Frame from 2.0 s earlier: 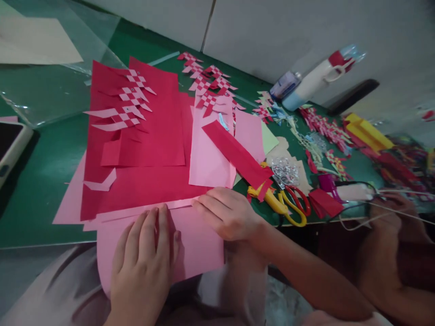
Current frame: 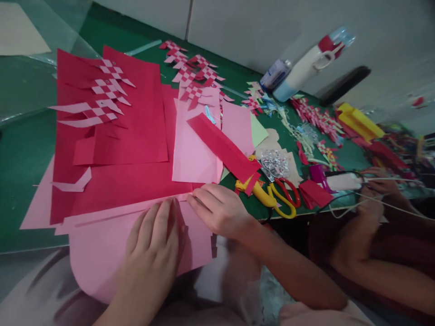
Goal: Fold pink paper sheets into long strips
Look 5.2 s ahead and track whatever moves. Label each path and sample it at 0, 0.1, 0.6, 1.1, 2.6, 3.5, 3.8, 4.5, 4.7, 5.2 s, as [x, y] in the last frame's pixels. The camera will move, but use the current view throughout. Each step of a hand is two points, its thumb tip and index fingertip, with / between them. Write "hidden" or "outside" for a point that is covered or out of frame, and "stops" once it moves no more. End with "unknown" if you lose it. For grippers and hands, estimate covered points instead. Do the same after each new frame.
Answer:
pink paper sheet with folded edge: [141, 244] [142, 243] [144, 238] [143, 240] [142, 240] [143, 240] [143, 240] [140, 247] [143, 247] [136, 282]
left hand: [175, 230]/[176, 210] [179, 227]/[178, 204] [181, 228]/[183, 201] [179, 230]/[186, 202] [182, 222]/[191, 196] [183, 221]/[196, 195] [179, 226]/[186, 196] [121, 234]/[115, 199] [99, 225]/[101, 205] [86, 269]/[89, 249]
right hand: [192, 201]/[192, 199] [192, 202]/[192, 199] [194, 206]/[189, 202] [192, 202]/[190, 200] [199, 187]/[201, 191] [207, 197]/[199, 192] [208, 199]/[200, 194] [201, 197]/[199, 196] [178, 200]/[185, 194] [172, 242]/[178, 238]

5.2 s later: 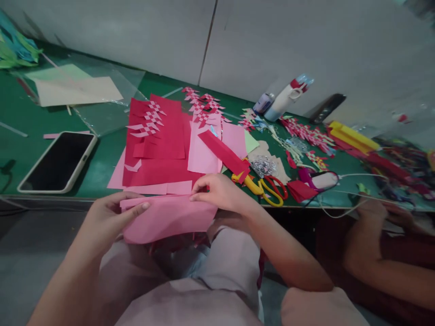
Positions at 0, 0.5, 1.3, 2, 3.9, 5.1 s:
pink paper sheet with folded edge: [169, 218] [192, 316] outside outside outside outside
left hand: [147, 202]/[143, 200] [169, 265]/[165, 259] outside outside outside outside
right hand: [189, 199]/[192, 198] [217, 257]/[210, 257] outside outside outside outside

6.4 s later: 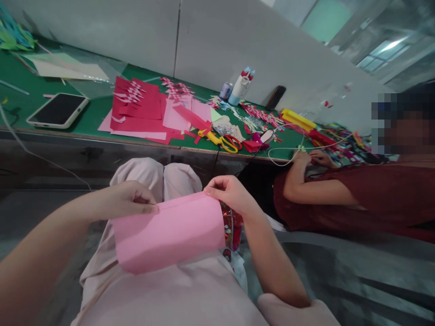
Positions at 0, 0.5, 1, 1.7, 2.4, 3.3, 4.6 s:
pink paper sheet with folded edge: [170, 233] [182, 227] [185, 204] [185, 223] [181, 229] [185, 222] [188, 229]
left hand: [159, 211]/[144, 220] [150, 202]/[145, 213] unknown
right hand: [203, 191]/[207, 196] [215, 188]/[217, 192] [195, 187]/[193, 175] [169, 204]/[170, 180] [169, 210]/[167, 202] [178, 193]/[174, 190] [176, 195]/[173, 195]

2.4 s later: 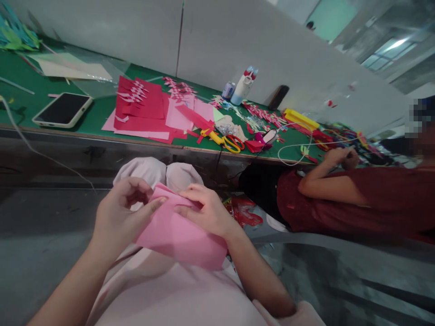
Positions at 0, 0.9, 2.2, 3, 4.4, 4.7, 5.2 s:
pink paper sheet with folded edge: [185, 228] [189, 221] [192, 229] [199, 227] [198, 227] [194, 231] [195, 233]
left hand: [161, 197]/[150, 190] [168, 189]/[170, 196] [171, 193]/[171, 201] [173, 196]/[171, 201] [169, 200]/[164, 203] [161, 203]/[156, 206] [169, 215]/[170, 215]
right hand: [173, 209]/[171, 201] [182, 193]/[178, 190] [180, 194]/[177, 195] [179, 200]/[179, 204] [188, 206]/[184, 199] [186, 210]/[182, 205] [183, 213]/[179, 214]

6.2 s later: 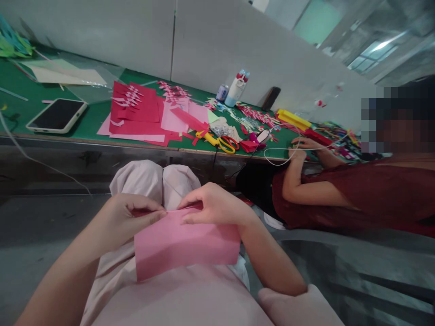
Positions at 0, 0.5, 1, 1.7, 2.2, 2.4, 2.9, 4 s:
pink paper sheet with folded edge: [186, 241] [169, 231] [167, 225] [170, 220] [177, 224] [180, 232] [182, 237] [187, 236]
left hand: [165, 213]/[165, 220] [135, 216]/[136, 216] [131, 216]/[132, 212] [149, 206]/[149, 205] [153, 207]/[154, 207] [157, 208]/[157, 209] [164, 209]/[164, 211] [166, 210]/[164, 213]
right hand: [181, 221]/[176, 214] [212, 195]/[207, 182] [208, 192]/[210, 179] [197, 184]/[194, 177] [174, 206]/[176, 207] [176, 207]/[177, 210] [175, 210]/[178, 212] [182, 209]/[184, 211]

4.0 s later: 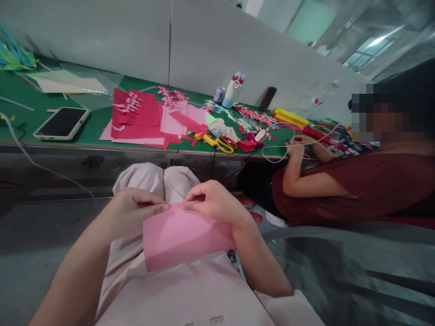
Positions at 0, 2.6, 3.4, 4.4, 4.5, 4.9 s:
pink paper sheet with folded edge: [188, 233] [175, 221] [176, 223] [171, 219] [171, 219] [168, 221]
left hand: [167, 208]/[166, 212] [169, 206]/[172, 212] [174, 208]/[176, 212] [175, 206]/[176, 211] stops

